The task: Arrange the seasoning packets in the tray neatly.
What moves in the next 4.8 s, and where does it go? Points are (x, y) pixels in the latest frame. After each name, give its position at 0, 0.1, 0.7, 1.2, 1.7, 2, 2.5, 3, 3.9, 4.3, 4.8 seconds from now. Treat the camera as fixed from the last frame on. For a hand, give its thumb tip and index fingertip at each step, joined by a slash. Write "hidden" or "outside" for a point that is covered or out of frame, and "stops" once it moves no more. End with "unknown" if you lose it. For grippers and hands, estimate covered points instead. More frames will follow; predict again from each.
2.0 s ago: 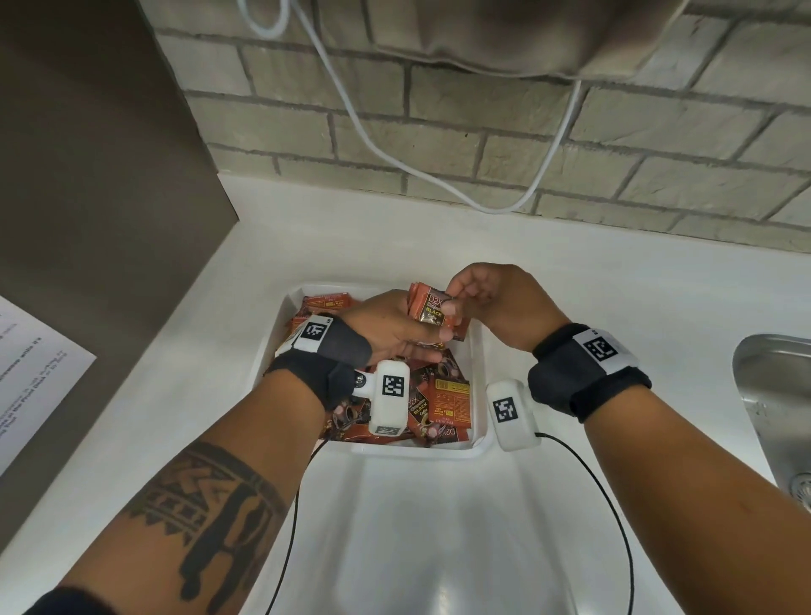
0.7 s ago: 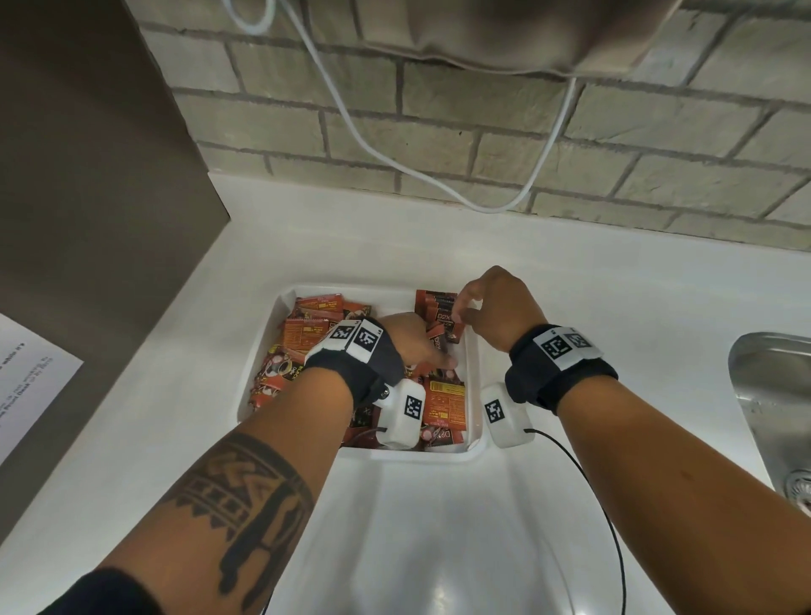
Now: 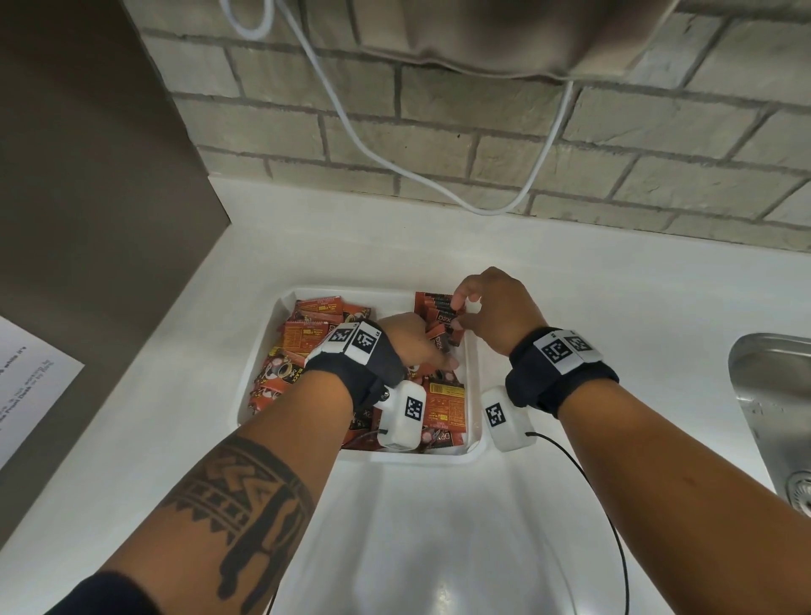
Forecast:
left hand: (458, 362)/(433, 362) (450, 361)/(428, 361) (418, 336)/(401, 347) (450, 362)/(425, 372) (457, 356)/(428, 371) (461, 357)/(430, 371) (439, 354)/(451, 342) (436, 369)/(411, 367) (460, 378)/(452, 350) (461, 377)/(443, 356) (460, 376)/(440, 362)
right hand: (457, 320)/(454, 308) (456, 312)/(455, 305) (463, 302)/(462, 306) (459, 314)/(453, 323) (458, 319)/(449, 316) (459, 323)/(449, 314) (445, 319)/(447, 312) (464, 314)/(466, 316) (461, 318)/(458, 319) (460, 324)/(462, 313) (456, 319)/(459, 301)

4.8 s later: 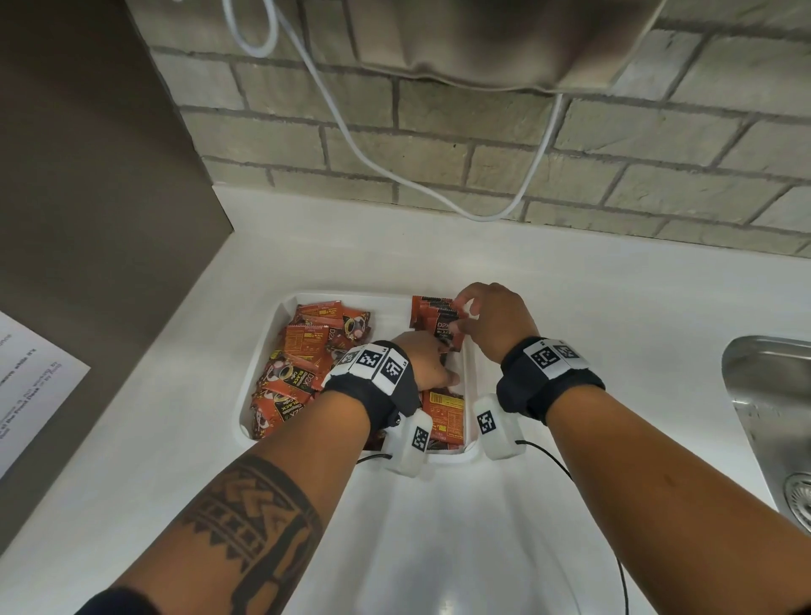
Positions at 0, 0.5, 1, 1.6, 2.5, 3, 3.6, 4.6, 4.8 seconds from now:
left hand: (458, 377)/(438, 365) (458, 375)/(440, 368) (436, 364)/(437, 362) (451, 351)/(451, 332) (440, 373)/(446, 362) (451, 368)/(452, 363) (451, 371)/(444, 366) (448, 376)/(442, 367) (440, 401)/(425, 376)
right hand: (453, 322)/(457, 304) (452, 325)/(455, 292) (457, 316)/(457, 295) (455, 306)/(455, 307) (462, 330)/(457, 324) (457, 335)/(458, 322) (463, 334)/(459, 321) (458, 338)/(458, 321) (463, 339)/(464, 330)

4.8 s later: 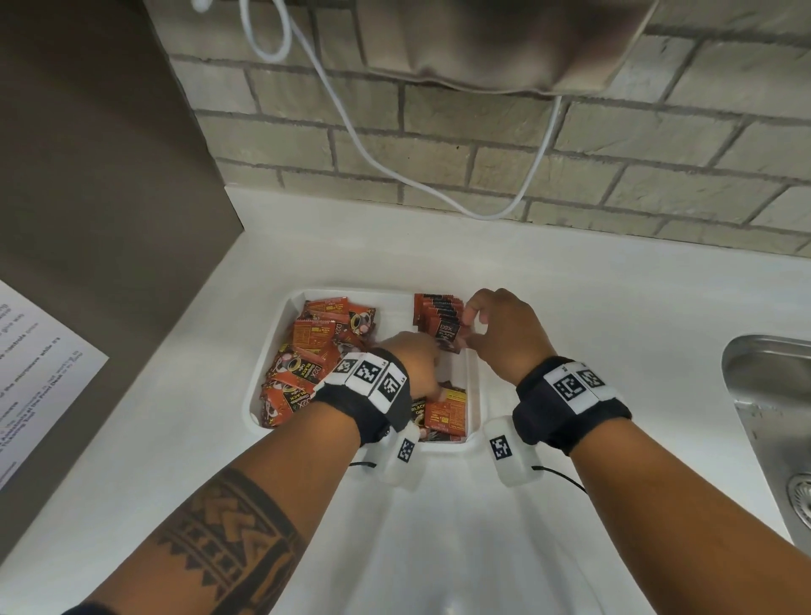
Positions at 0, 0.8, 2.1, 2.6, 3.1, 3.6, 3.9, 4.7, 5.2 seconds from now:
stack of orange-black seasoning packets: (440, 318) (441, 319) (426, 323) (428, 320) (422, 311) (445, 319) stops
left hand: (443, 394)/(428, 370) (413, 410)/(411, 379) (412, 357)/(408, 367) (412, 342)/(414, 348) (411, 335)/(406, 342) (433, 331)/(425, 339) (434, 344)/(416, 340) (433, 372)/(414, 359) (441, 354)/(431, 358)
right hand: (466, 334)/(467, 325) (441, 377)/(449, 362) (447, 392)/(444, 304) (457, 369)/(450, 310) (455, 324)/(459, 298) (464, 321)/(467, 297) (466, 322)/(470, 296) (460, 342)/(466, 295) (459, 335)/(468, 295)

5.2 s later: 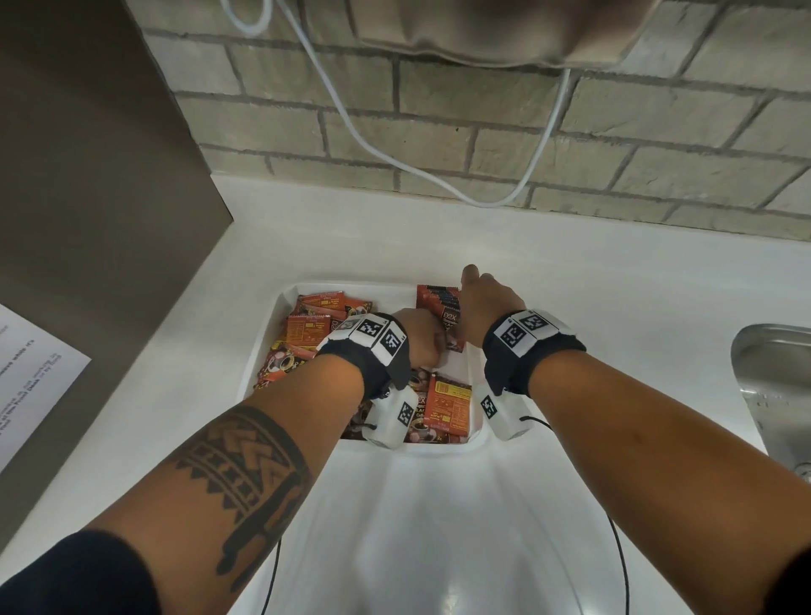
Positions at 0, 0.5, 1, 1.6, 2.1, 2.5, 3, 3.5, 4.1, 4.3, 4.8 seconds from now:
bunch of orange seasoning packets with yellow label: (447, 406) (447, 406) (447, 406) (447, 406) (447, 406) (447, 406) (447, 406) (447, 406) (447, 406) (426, 403) (422, 397)
left hand: (441, 349)/(430, 352) (457, 366)/(452, 354) (447, 365)/(440, 373) (454, 355)/(440, 368) (451, 357)/(443, 365) (423, 358)/(408, 353) (437, 399)/(427, 373) (424, 396)/(410, 387) (416, 396)/(417, 368) (406, 394)/(409, 369) (385, 392)/(394, 356)
right hand: (460, 329)/(469, 286) (444, 320)/(448, 279) (446, 323)/(414, 297) (461, 321)/(439, 264) (457, 329)/(443, 269) (466, 322)/(463, 282) (449, 380)/(441, 363) (443, 381)/(432, 365) (445, 382)/(439, 359) (419, 398)/(420, 377) (428, 389)/(439, 386)

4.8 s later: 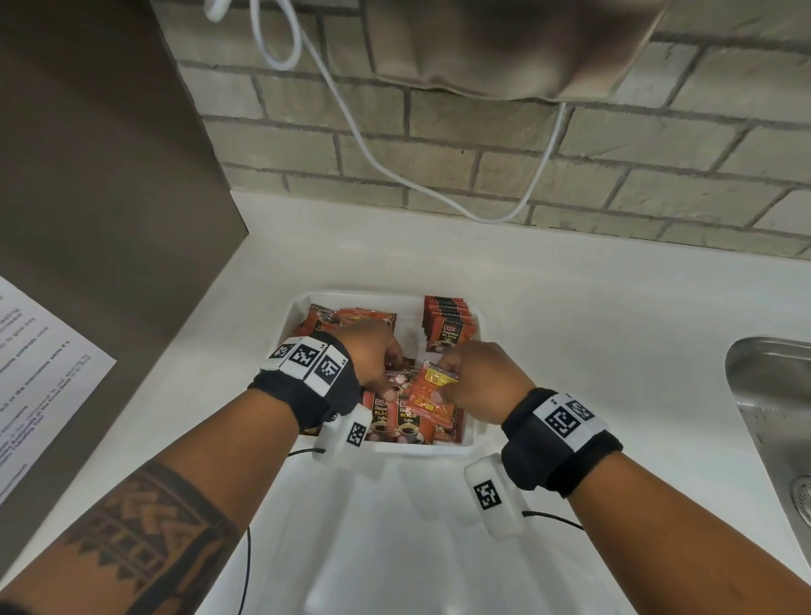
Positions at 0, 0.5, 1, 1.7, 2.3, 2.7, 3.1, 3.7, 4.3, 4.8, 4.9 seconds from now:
bunch of orange seasoning packets with yellow label: (431, 396) (440, 382) (451, 384) (463, 382) (428, 334) (365, 319) (355, 318) (369, 317) (394, 310) stops
left hand: (394, 396)/(401, 363) (383, 396)/(396, 362) (384, 404)/(399, 362) (405, 367)/(407, 365) (417, 316)/(424, 292) (367, 309)/(374, 288) (371, 300)/(380, 281) (384, 304)/(380, 276) (385, 294)/(392, 282) (396, 292)/(394, 277) (388, 290)/(384, 274)
right hand: (434, 393)/(445, 390) (455, 371)/(466, 369) (467, 366)/(476, 362) (476, 363)/(486, 366) (432, 320)/(433, 321) (414, 306)/(421, 295) (385, 345)/(382, 324) (451, 324)/(446, 296) (411, 321)/(408, 289) (401, 314)/(413, 283) (418, 318)/(422, 277)

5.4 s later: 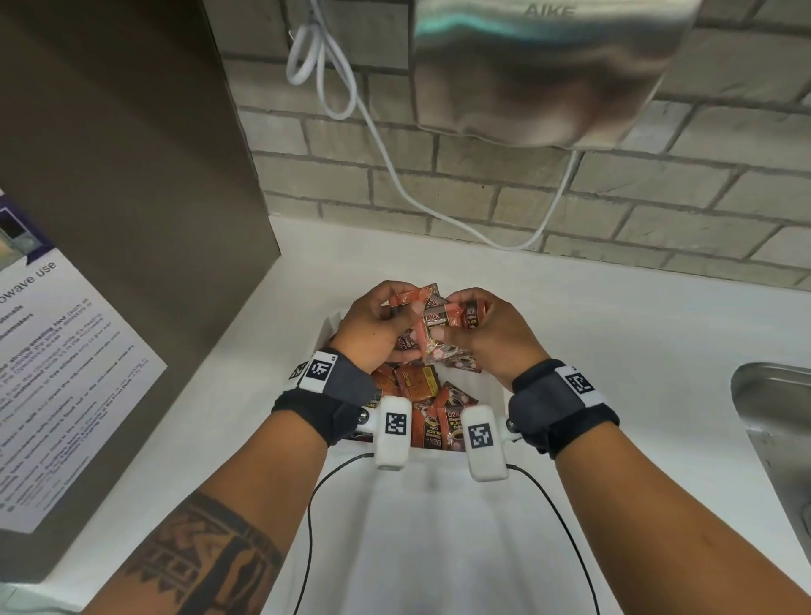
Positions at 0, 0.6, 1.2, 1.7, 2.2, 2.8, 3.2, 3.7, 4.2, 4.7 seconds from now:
bunch of orange seasoning packets with yellow label: (432, 321) (426, 311) (430, 313) (439, 328) (439, 326) (463, 341) (466, 352) (454, 350) (444, 317) (440, 321)
left hand: (422, 301)/(419, 295) (418, 302)/(413, 287) (430, 307)/(418, 288) (456, 331)/(444, 294) (415, 296)/(407, 283) (465, 361)/(460, 294) (473, 378)/(498, 305) (458, 361)/(483, 301) (469, 307)/(466, 292) (466, 330)/(464, 309)
right hand: (432, 334)/(446, 306) (434, 309)/(449, 287) (442, 319)/(451, 294) (433, 366)/(419, 336) (439, 348)/(432, 324) (451, 329)/(439, 311) (442, 340)/(434, 330) (443, 336)/(431, 330) (447, 317)/(442, 308) (447, 308)/(451, 294)

